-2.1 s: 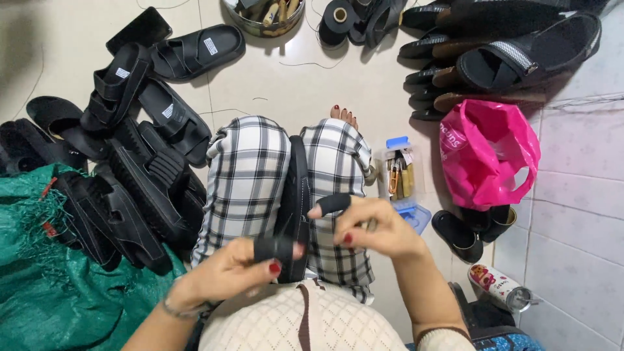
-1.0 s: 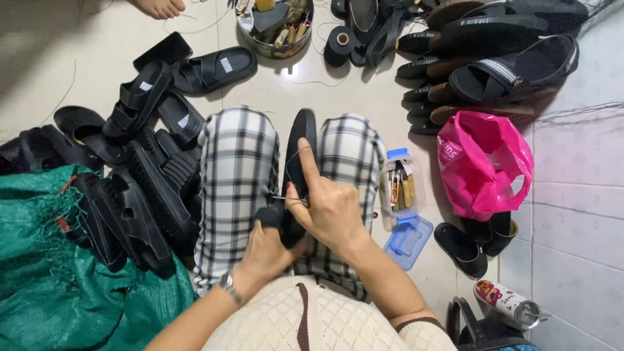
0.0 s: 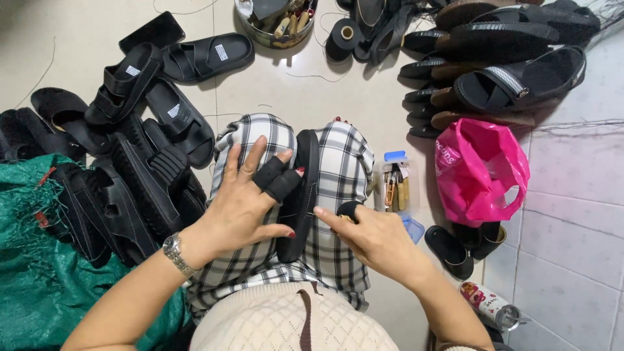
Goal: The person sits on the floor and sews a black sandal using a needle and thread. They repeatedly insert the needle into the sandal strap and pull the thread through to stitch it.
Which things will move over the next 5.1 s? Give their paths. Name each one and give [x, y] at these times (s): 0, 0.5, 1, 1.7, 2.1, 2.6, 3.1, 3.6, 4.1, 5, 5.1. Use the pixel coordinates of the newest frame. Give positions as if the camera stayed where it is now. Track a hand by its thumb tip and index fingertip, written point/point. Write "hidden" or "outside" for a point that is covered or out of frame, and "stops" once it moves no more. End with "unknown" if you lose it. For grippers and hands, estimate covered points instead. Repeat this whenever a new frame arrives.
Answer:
wooden-handled sewing awl: [341, 217] [339, 213] [330, 218] [324, 212] [317, 212] [366, 257] [346, 223] [351, 234] [429, 219] [357, 213] [363, 206]
sewing thread: [299, 214] [299, 214] [299, 214] [289, 204] [292, 210] [311, 219] [289, 203] [295, 209] [322, 208] stops
left hand: [257, 184]/[238, 150] [287, 215]/[288, 162] [297, 228]/[301, 177] [276, 240]/[275, 230] [286, 229]/[285, 220] [282, 221]/[279, 203] [261, 209]/[263, 198] [270, 213]/[272, 208] [208, 198]/[200, 215] [285, 242]/[263, 264] [272, 248]/[263, 262]
right hand: [376, 210]/[365, 182] [349, 218]/[326, 194] [338, 230]/[312, 209] [323, 215]/[325, 214] [322, 218]/[316, 211] [354, 257]/[351, 227] [327, 235]/[336, 215] [351, 229]/[338, 219] [422, 220]/[415, 194] [338, 204]/[339, 207] [355, 200]/[354, 197]

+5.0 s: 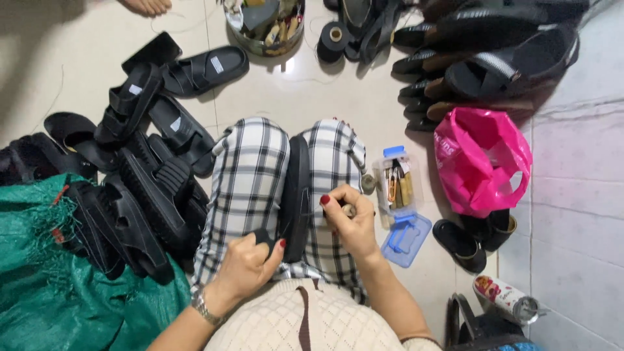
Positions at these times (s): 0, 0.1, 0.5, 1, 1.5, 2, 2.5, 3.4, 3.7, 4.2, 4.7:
wooden-handled sewing awl: [347, 210] [353, 203] [333, 210] [333, 207] [324, 205] [315, 206] [314, 206] [341, 212] [353, 229] [321, 231] [317, 225]
sewing thread: [314, 211] [315, 211] [286, 207] [286, 207] [286, 207] [279, 208] [290, 207] stops
left hand: [279, 244]/[259, 266] [268, 250]/[261, 265] [216, 201]/[192, 149] [288, 225]/[292, 163] [294, 222]/[292, 169] [277, 220]/[269, 204] [285, 221]/[284, 212] [264, 210]/[265, 195] [268, 211]/[272, 196] [266, 214]/[273, 200] [268, 214]/[275, 206]
right hand: [328, 201]/[329, 205] [345, 197]/[344, 194] [332, 222]/[312, 200] [334, 218]/[309, 196] [330, 217]/[306, 200] [318, 206]/[312, 196] [320, 211]/[313, 203] [330, 209]/[327, 196] [339, 233]/[330, 229] [323, 214]/[314, 205] [329, 212]/[320, 209]

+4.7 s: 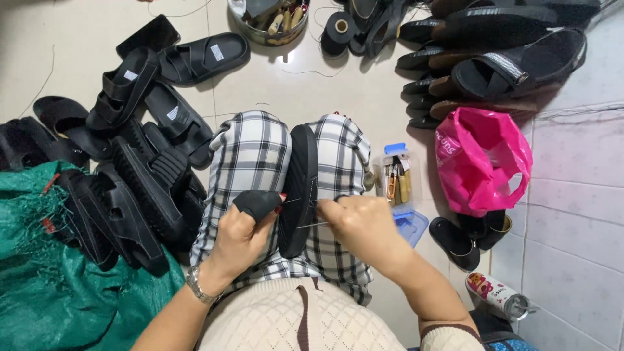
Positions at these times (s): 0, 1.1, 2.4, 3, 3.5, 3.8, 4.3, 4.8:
wooden-handled sewing awl: [322, 223] [363, 194] [338, 199] [333, 202] [320, 202] [319, 202] [364, 226] [351, 220]
sewing thread: [296, 200] [320, 199] [296, 203] [296, 203] [288, 206] [296, 198] [311, 208] [289, 195]
left hand: [273, 210]/[280, 203] [289, 222]/[260, 240] [294, 219]/[298, 157] [301, 217]/[296, 171] [281, 215]/[273, 208] [288, 212]/[291, 199] [306, 221]/[281, 214] [267, 201]/[265, 190]
right hand: [334, 210]/[326, 207] [340, 189]/[341, 194] [340, 213]/[317, 190] [340, 217]/[316, 191] [322, 202]/[321, 194] [324, 205]/[321, 200] [372, 235]/[344, 211] [328, 216]/[322, 209]

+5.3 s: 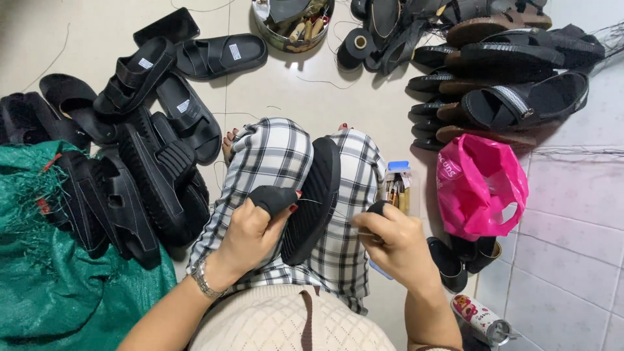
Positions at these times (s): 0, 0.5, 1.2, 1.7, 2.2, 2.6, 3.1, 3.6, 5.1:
black sandal: [312, 201] [312, 201] [312, 201] [324, 199] [314, 180] [312, 192] [315, 196] [314, 195] [318, 201]
wooden-handled sewing awl: [369, 235] [504, 214] [381, 198] [346, 201] [320, 203] [446, 197] [355, 217] [357, 214] [339, 223]
sewing thread: [312, 202] [337, 200] [334, 203] [323, 205] [306, 195] [319, 202] [314, 211] stops
left hand: [290, 208]/[293, 198] [189, 179]/[185, 169] [310, 221]/[275, 228] [306, 246]/[291, 250] [320, 231]/[307, 213] [202, 210]/[203, 197] [306, 232]/[316, 165] [311, 222]/[321, 170] [306, 223]/[308, 213]
right hand: [366, 229]/[352, 221] [481, 201]/[490, 178] [370, 186]/[361, 193] [324, 192]/[356, 171] [315, 196]/[341, 147] [423, 200]/[437, 170] [355, 228]/[336, 204] [357, 225]/[336, 201] [342, 223]/[339, 218]

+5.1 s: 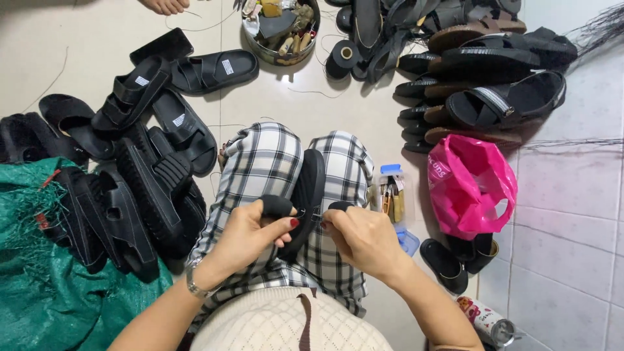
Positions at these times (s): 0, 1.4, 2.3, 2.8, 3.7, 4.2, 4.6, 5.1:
wooden-handled sewing awl: [326, 221] [351, 233] [375, 215] [370, 197] [349, 219] [348, 215] [340, 217] [335, 218]
sewing thread: [301, 213] [308, 212] [329, 217] [324, 211] [306, 215] stops
left hand: [294, 223]/[296, 214] [281, 219]/[286, 202] [295, 243]/[319, 216] [294, 237]/[268, 259] [300, 236]/[307, 171] [305, 230]/[306, 176] stops
right hand: [329, 221]/[325, 216] [345, 227]/[341, 212] [359, 220]/[355, 224] [352, 184]/[348, 194] [349, 232]/[327, 208] [351, 230]/[327, 203] [344, 228]/[324, 210] [333, 224]/[325, 210]

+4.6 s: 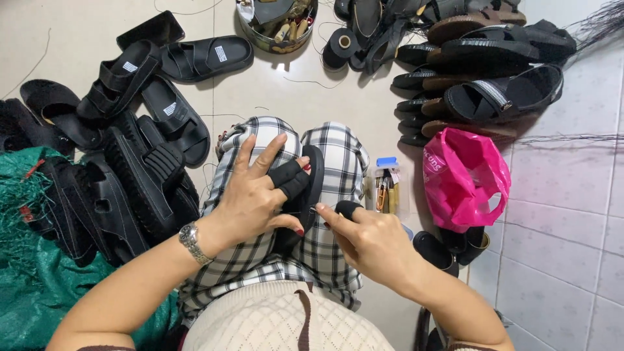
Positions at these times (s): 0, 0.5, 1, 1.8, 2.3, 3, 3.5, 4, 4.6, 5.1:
wooden-handled sewing awl: [336, 215] [331, 217] [321, 221] [381, 237] [364, 251] [382, 223] [355, 220] [343, 216] [325, 214] [338, 216]
sewing thread: [301, 212] [301, 212] [297, 211] [315, 211] [304, 212] [316, 209] [319, 212] [305, 205] [314, 210] [318, 210]
left hand: [303, 230]/[303, 178] [303, 231]/[303, 174] [291, 225]/[294, 214] [267, 213]/[267, 193] [270, 209]/[266, 191] [241, 205]/[233, 200] [241, 202]/[238, 185] [276, 218]/[281, 203] [296, 220]/[283, 225] [302, 218]/[274, 238]
right hand: [340, 226]/[320, 208] [329, 223]/[321, 209] [327, 223]/[325, 213] [347, 244]/[359, 214] [356, 227]/[363, 213] [388, 209]/[391, 216] [347, 229]/[348, 219] [343, 215]/[336, 226] [331, 216]/[329, 230] [342, 224]/[340, 223]

